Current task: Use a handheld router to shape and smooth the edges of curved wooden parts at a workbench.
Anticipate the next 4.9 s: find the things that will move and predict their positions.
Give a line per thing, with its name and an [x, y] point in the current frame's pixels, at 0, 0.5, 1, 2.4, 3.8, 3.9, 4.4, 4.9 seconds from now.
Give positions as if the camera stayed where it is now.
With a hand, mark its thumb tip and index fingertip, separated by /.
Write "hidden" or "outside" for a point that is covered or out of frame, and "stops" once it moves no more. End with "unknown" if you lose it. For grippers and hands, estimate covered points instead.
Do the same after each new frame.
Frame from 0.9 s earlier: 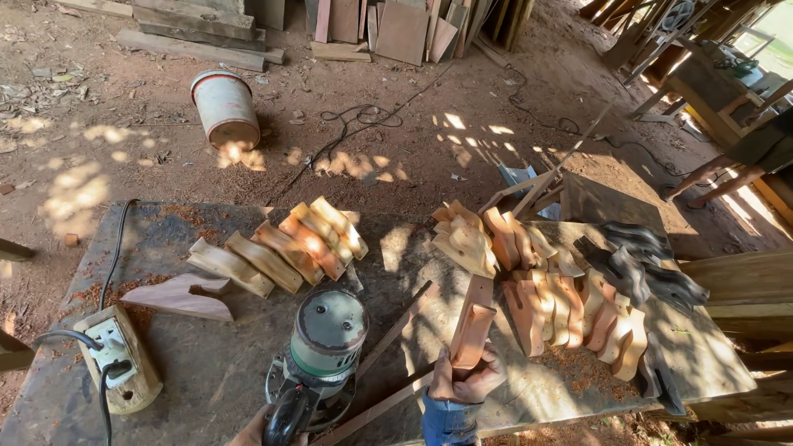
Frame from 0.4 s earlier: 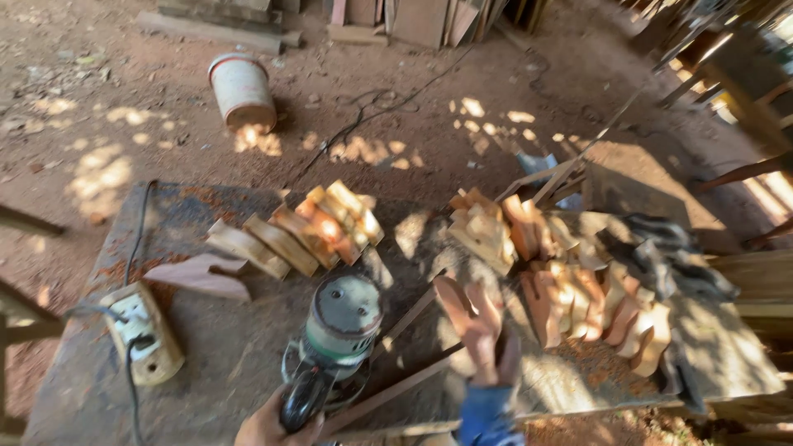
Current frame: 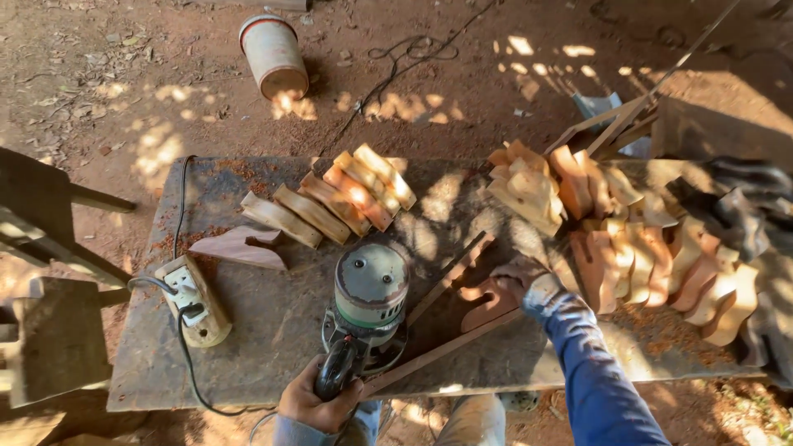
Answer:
green and silver handheld router: [365, 310] [373, 284] [412, 254] [371, 278] [362, 277] [358, 275] [362, 275] [366, 279]
curved reddish wooden piece: [493, 301] [469, 313] [467, 309] [449, 311] [446, 314] [446, 313] [445, 314] [453, 318]
left hand: [356, 391]/[350, 365] [373, 361]/[361, 340] [412, 325]/[400, 308] [368, 365]/[366, 350] [366, 370]/[358, 354] [362, 369]/[353, 353] [366, 370]/[360, 355] [368, 373]/[361, 348]
right hand: [505, 282]/[497, 276] [481, 280]/[484, 279] [456, 299]/[459, 272] [442, 302]/[445, 289] [436, 304]/[448, 298] [437, 302]/[448, 297] [437, 302]/[448, 299] [446, 307]/[455, 301]

